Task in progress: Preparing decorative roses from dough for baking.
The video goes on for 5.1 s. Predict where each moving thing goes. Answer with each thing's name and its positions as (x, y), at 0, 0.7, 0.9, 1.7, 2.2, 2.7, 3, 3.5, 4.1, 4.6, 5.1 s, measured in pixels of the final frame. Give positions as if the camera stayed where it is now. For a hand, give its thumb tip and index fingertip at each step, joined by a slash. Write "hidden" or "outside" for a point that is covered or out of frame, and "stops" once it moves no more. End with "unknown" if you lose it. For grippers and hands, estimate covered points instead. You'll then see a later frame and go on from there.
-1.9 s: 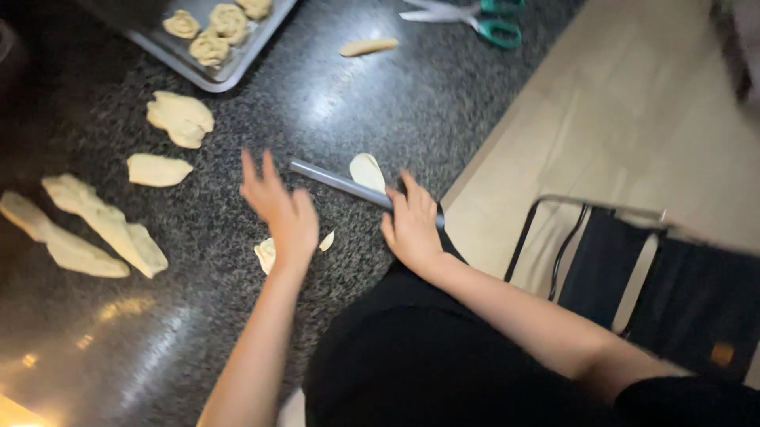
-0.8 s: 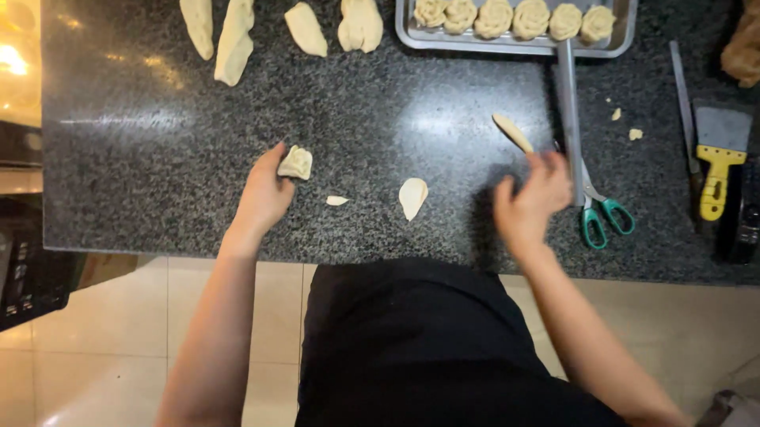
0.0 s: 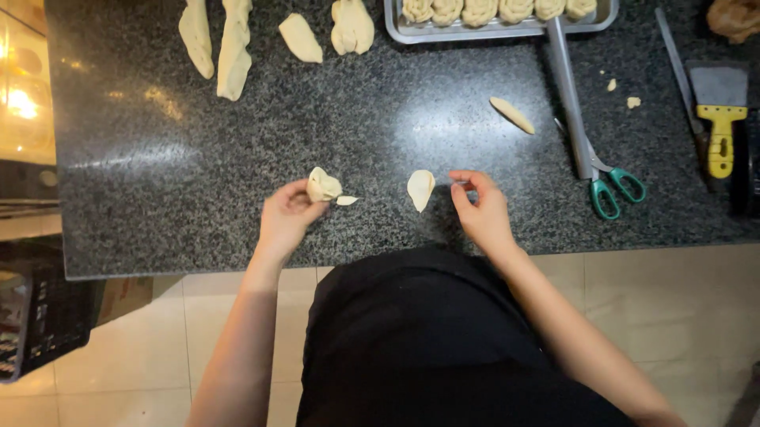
dough rose: (323, 185) (431, 238) (433, 242) (353, 207) (382, 202) (394, 183) (396, 166) (389, 165) (399, 178) (399, 185) (416, 192)
flat dough petal: (420, 189) (420, 189) (420, 189) (424, 194) (423, 191) (447, 165) (460, 148) (459, 150) (458, 161) (464, 173) (479, 181)
left hand: (324, 204)/(318, 183) (420, 263)/(443, 227) (423, 266)/(446, 229) (348, 236)/(355, 201) (365, 221)/(381, 196) (387, 205)/(389, 180) (395, 198)/(382, 155) (400, 198)/(383, 144) (413, 208)/(375, 150) (412, 215)/(380, 151) (421, 229)/(365, 148)
right hand: (455, 188)/(455, 176) (448, 215)/(432, 204) (444, 221)/(442, 215) (439, 185)/(453, 190) (432, 179)/(439, 182) (470, 158)/(444, 156) (473, 173)/(461, 141) (438, 239)/(461, 158) (426, 280)/(460, 174) (428, 311)/(457, 185) (451, 357)/(482, 204)

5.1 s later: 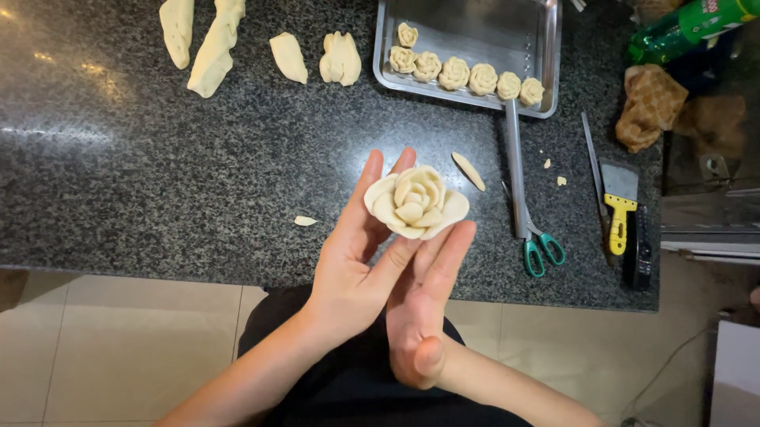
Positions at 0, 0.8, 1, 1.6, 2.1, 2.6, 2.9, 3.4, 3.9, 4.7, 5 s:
dough rose: (414, 202) (395, 218) (391, 220) (379, 220) (383, 212) (388, 204) (388, 206) (390, 205) (390, 203) (375, 189) (405, 193)
flat dough petal: (449, 212) (417, 245) (407, 252) hidden hidden hidden hidden hidden hidden hidden hidden
left hand: (414, 236)/(374, 154) (402, 259)/(355, 148) (392, 249)/(347, 142) (380, 257)/(345, 139) (377, 244)/(332, 134) (396, 246)/(340, 141) (400, 257)/(336, 140) (401, 260)/(335, 142) (392, 258)/(390, 167) (383, 215)/(377, 175) (413, 222)/(408, 181)
right hand: (443, 351)/(468, 222) (429, 239)/(435, 226) (417, 242)/(431, 213) (394, 248)/(406, 197) (399, 240)/(401, 200) (410, 228)/(404, 198) (408, 227)/(400, 198) (409, 229)/(404, 198) (407, 232)/(413, 201) (405, 219)/(404, 191) (504, 223)/(509, 213)

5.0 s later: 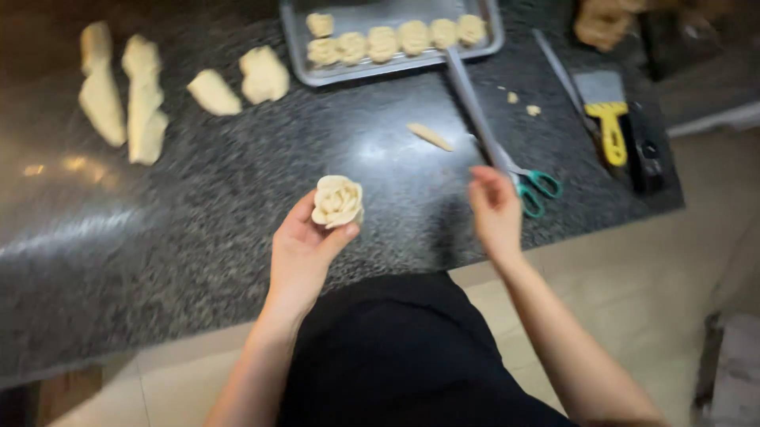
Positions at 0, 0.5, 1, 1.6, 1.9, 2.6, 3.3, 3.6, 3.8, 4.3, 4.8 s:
dough rose: (338, 202) (440, 160) (528, 141) (502, 102) (496, 97) (498, 105) (505, 99) (499, 120) (505, 130) (484, 161) (433, 192)
green-handled scissors: (512, 168) (525, 166) (533, 168) (541, 177) (547, 171) (513, 166) (526, 155) (519, 167) (513, 168) stops
left hand: (355, 228)/(340, 188) (455, 184)/(442, 146) (532, 162)/(531, 111) (514, 112)/(501, 96) (501, 102)/(492, 95) (504, 101)/(497, 109) (517, 112)/(505, 94) (507, 148)/(498, 110) (505, 147)/(502, 120) (462, 152)/(470, 147) (396, 176)/(419, 177)
right hand: (474, 186)/(476, 174) (543, 189)/(543, 174) (538, 196)/(552, 173) (544, 208)/(551, 181) (544, 200)/(549, 176) (522, 185)/(516, 164) (531, 176)/(538, 154) (529, 182)/(530, 166) (540, 158)/(529, 157) (513, 166)/(501, 164) (486, 185)/(465, 166)

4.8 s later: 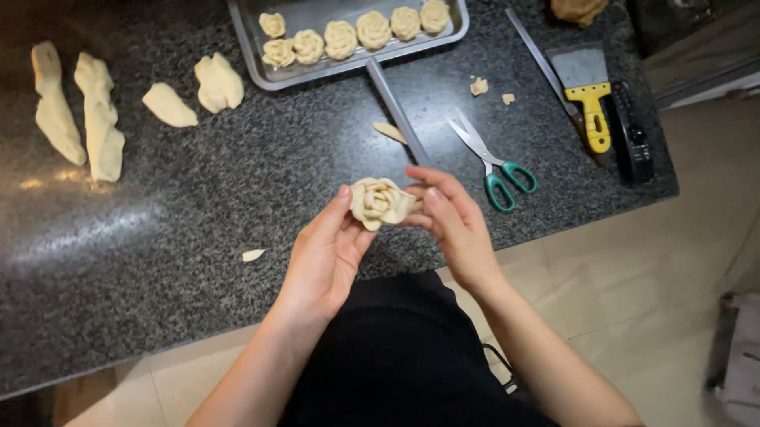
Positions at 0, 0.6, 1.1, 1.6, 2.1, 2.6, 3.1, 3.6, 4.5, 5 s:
dough rose: (379, 203) (371, 227) (369, 232) (368, 234) (358, 219) (353, 191) (346, 189) (356, 199) (360, 201) (364, 201)
left hand: (338, 190)/(367, 187) (341, 215)/(366, 210) (338, 213)/(363, 214) (341, 212)/(367, 216) (326, 201)/(354, 202) (318, 192)/(343, 183) (309, 192)/(337, 180) (325, 203)/(346, 187) (328, 209)/(348, 187) (332, 211)/(354, 187)
right hand: (431, 193)/(413, 172) (390, 201)/(382, 203) (391, 198)/(385, 207) (393, 193)/(382, 207) (414, 175)/(392, 179) (361, 224)/(354, 233) (360, 233)/(352, 233) (396, 203)/(380, 193) (382, 222)/(386, 196) (384, 218)/(385, 194)

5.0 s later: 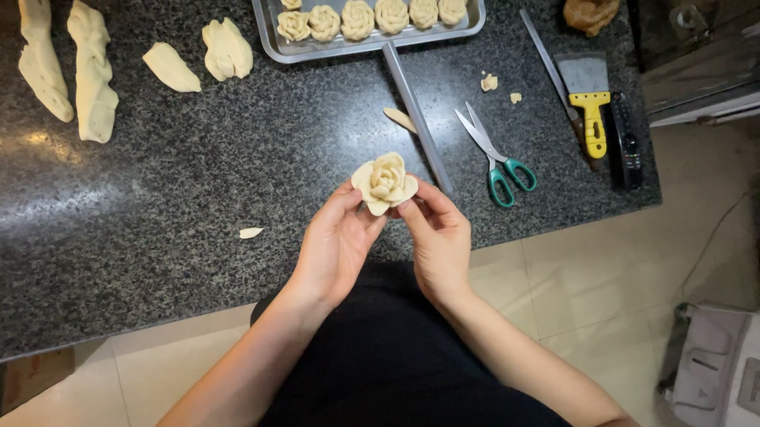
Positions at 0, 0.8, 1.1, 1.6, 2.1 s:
dough rose: (385, 183) (365, 170) (363, 155) (339, 13) outside
left hand: (355, 189)/(377, 168) (314, 168)/(349, 155) (308, 154)/(339, 135) (254, 126)/(224, 104) (252, 127)/(225, 104)
right hand: (403, 202)/(404, 179) (369, 206)/(399, 128) (352, 184)/(377, 106) (335, 36)/outside (314, 7)/outside

